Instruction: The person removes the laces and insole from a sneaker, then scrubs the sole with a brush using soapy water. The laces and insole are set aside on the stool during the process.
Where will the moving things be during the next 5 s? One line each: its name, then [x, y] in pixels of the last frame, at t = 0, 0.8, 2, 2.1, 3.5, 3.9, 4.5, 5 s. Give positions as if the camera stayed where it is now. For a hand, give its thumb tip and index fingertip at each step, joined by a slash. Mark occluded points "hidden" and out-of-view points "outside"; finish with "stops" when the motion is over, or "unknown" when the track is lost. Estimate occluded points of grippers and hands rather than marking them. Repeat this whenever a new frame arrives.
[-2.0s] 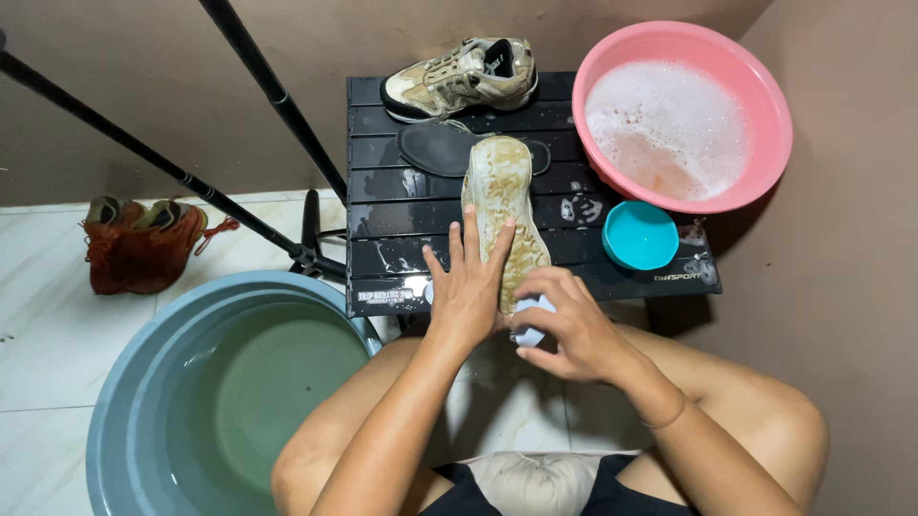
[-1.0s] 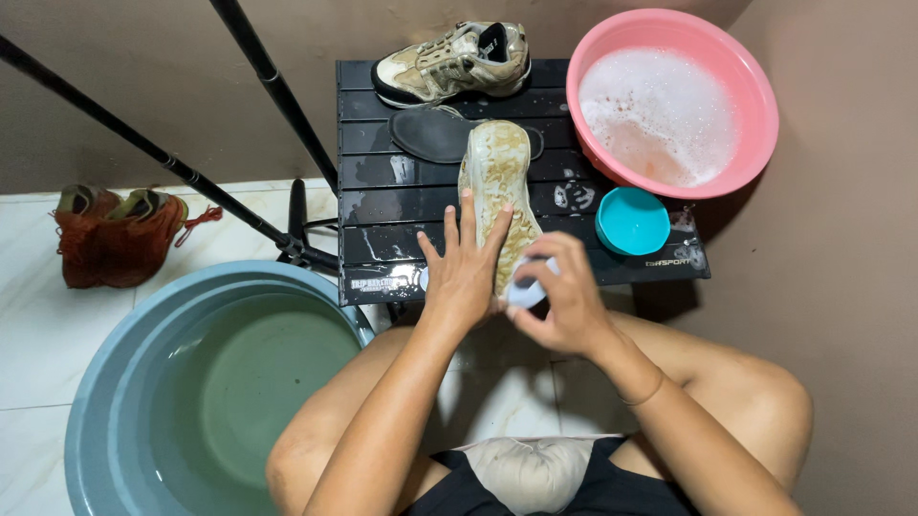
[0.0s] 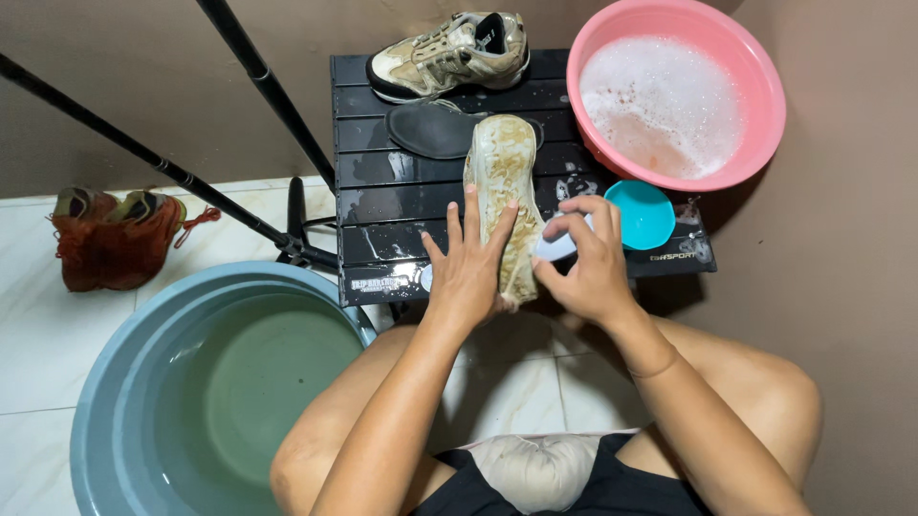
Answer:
pale blue scrub brush: [561, 239] [556, 233] [553, 235] [555, 236] [560, 213] [539, 257] [555, 219] [560, 226]
left hand: [502, 305]/[513, 204] [525, 309]/[519, 212] stops
right hand: [530, 274]/[543, 250] [530, 276]/[545, 254] [536, 265]/[548, 239] [532, 274]/[544, 247] [540, 239]/[560, 217] [531, 267]/[544, 241] [536, 249]/[554, 227] [538, 257]/[557, 236]

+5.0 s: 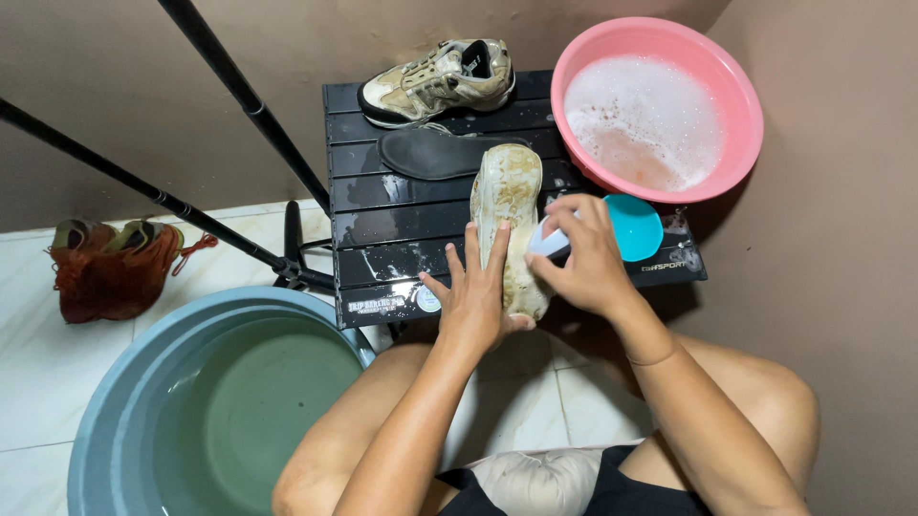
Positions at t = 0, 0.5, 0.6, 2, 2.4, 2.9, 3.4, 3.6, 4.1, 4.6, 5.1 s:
pale blue scrub brush: [549, 241] [554, 244] [545, 256] [545, 260] [535, 292] [544, 295] [543, 299] [559, 275] [561, 285] [557, 299] [552, 313]
right hand: [530, 272]/[547, 251] [533, 279]/[550, 258] [532, 285]/[549, 263] [531, 288]/[543, 267] [521, 311]/[535, 291] [529, 316]/[544, 297] [528, 319]/[545, 303] [531, 307]/[547, 292] [533, 316]/[550, 300] [535, 333]/[551, 318] [529, 343]/[545, 328]

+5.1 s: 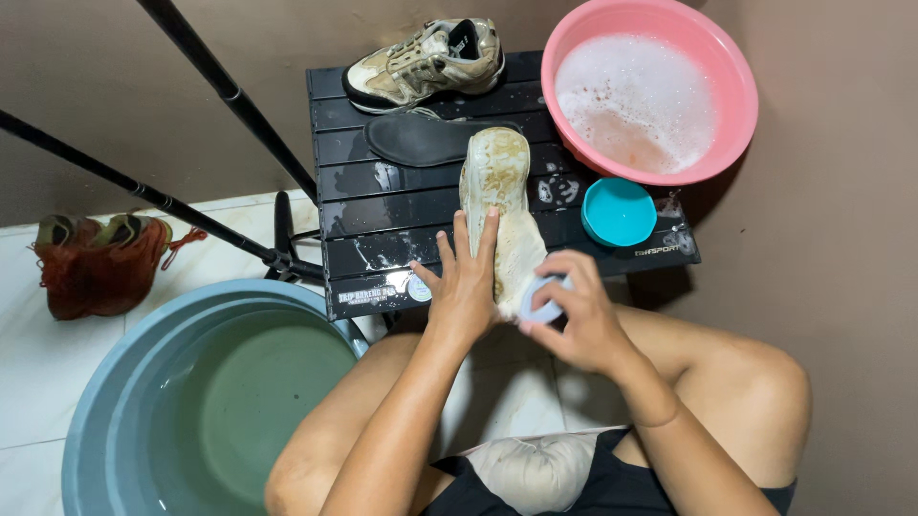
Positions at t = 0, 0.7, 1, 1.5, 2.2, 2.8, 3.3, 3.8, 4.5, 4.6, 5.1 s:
dirty white sneaker: [501, 218] [498, 219] [500, 218] [500, 219] [497, 221] [496, 220] [498, 221] [499, 218] [488, 231] stops
pale blue scrub brush: [542, 301] [549, 299] [543, 310] [536, 316] [546, 257] [524, 271] [526, 249] [545, 214] [539, 226] [522, 251] [518, 251]
left hand: [501, 325]/[489, 213] [488, 321]/[488, 211] [494, 325]/[490, 211] [487, 323]/[488, 214] [488, 323]/[489, 213] [491, 320]/[490, 213] [492, 323]/[490, 213] [515, 322]/[488, 210] [496, 333]/[471, 222] stops
right hand: [519, 332]/[536, 317] [525, 317]/[544, 306] [520, 339]/[536, 326] [514, 338]/[533, 329] [520, 296]/[534, 277] [512, 276]/[524, 255] [513, 252]/[528, 230] [518, 228]/[542, 210] [510, 250]/[531, 213] [502, 263]/[520, 224] [500, 261]/[519, 230]

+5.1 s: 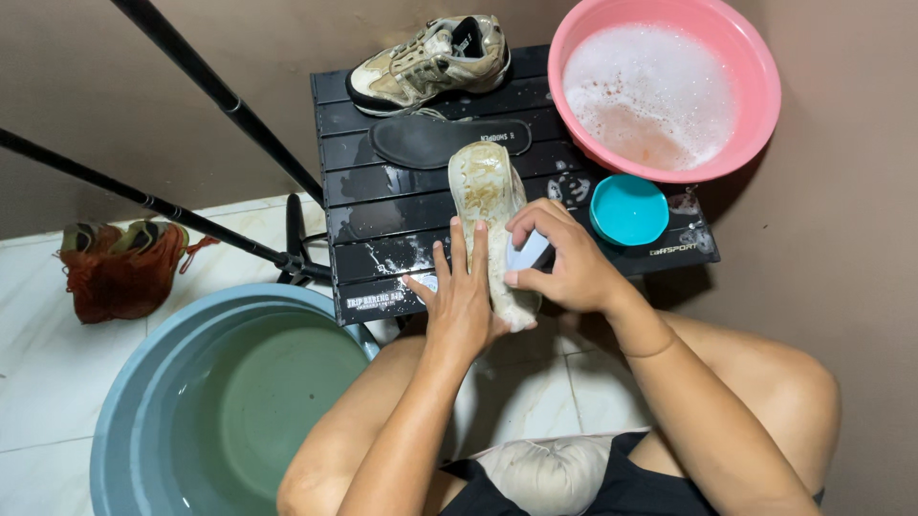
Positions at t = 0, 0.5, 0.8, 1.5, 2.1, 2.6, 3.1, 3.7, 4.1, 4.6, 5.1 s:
pale blue scrub brush: [526, 252] [525, 255] [534, 226] [539, 232] [531, 235] [536, 240] [527, 245] [540, 223] [524, 259] [528, 253] [540, 243]
right hand: [508, 262]/[526, 230] [512, 267]/[525, 233] [515, 249]/[528, 220] [518, 253]/[532, 225] [513, 262]/[525, 232] [520, 259]/[535, 232] [513, 258]/[528, 231] [516, 251]/[532, 225] [509, 278]/[521, 251] [512, 275]/[526, 250] [521, 272]/[535, 248]

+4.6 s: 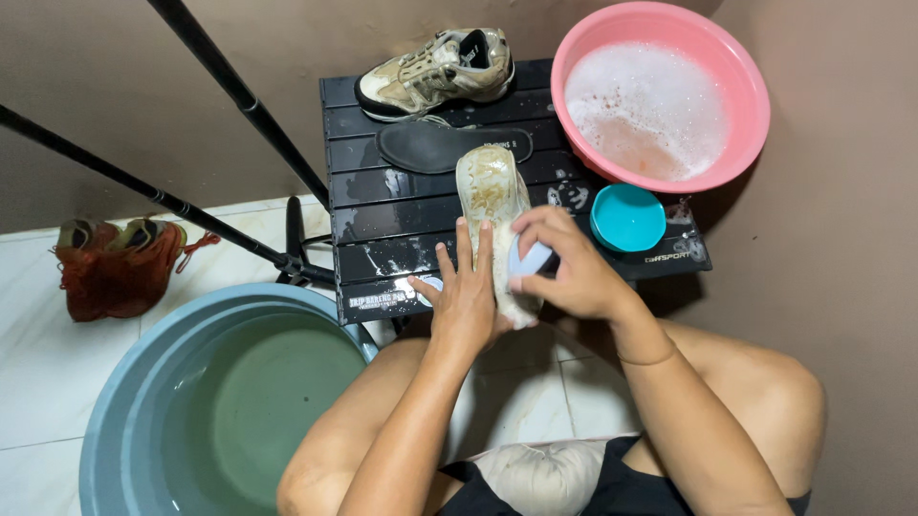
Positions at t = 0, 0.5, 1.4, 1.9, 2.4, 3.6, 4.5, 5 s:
pale blue scrub brush: [529, 259] [541, 251] [541, 261] [538, 257] [538, 258] [544, 275] [555, 259] [560, 255]
left hand: [506, 334]/[484, 229] [506, 332]/[483, 229] [509, 332]/[484, 228] [510, 334]/[484, 229] [510, 334]/[486, 228] [509, 331]/[486, 226] [517, 332]/[504, 227] [526, 329]/[504, 229]
right hand: [513, 281]/[528, 257] [522, 278]/[536, 255] [524, 274]/[539, 239] [521, 277]/[537, 250] [523, 282]/[543, 262] [520, 295]/[545, 266] [531, 286]/[555, 266] [536, 287]/[562, 266]

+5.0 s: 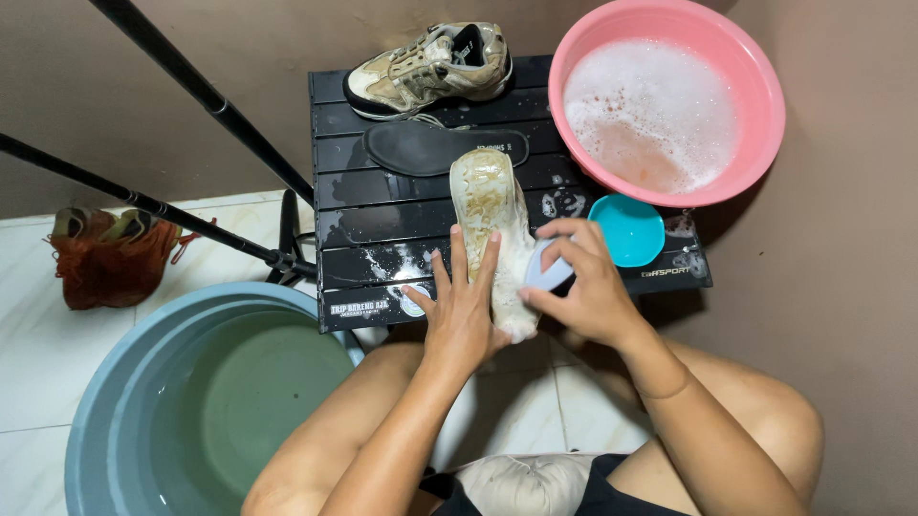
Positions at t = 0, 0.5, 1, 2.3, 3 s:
pale blue scrub brush: [548, 268] [537, 280] [539, 283] [554, 275] [539, 314]
right hand: [521, 300]/[549, 279] [512, 304]/[539, 282] [516, 306]/[544, 282] [522, 311]/[552, 293] [518, 336]/[543, 313]

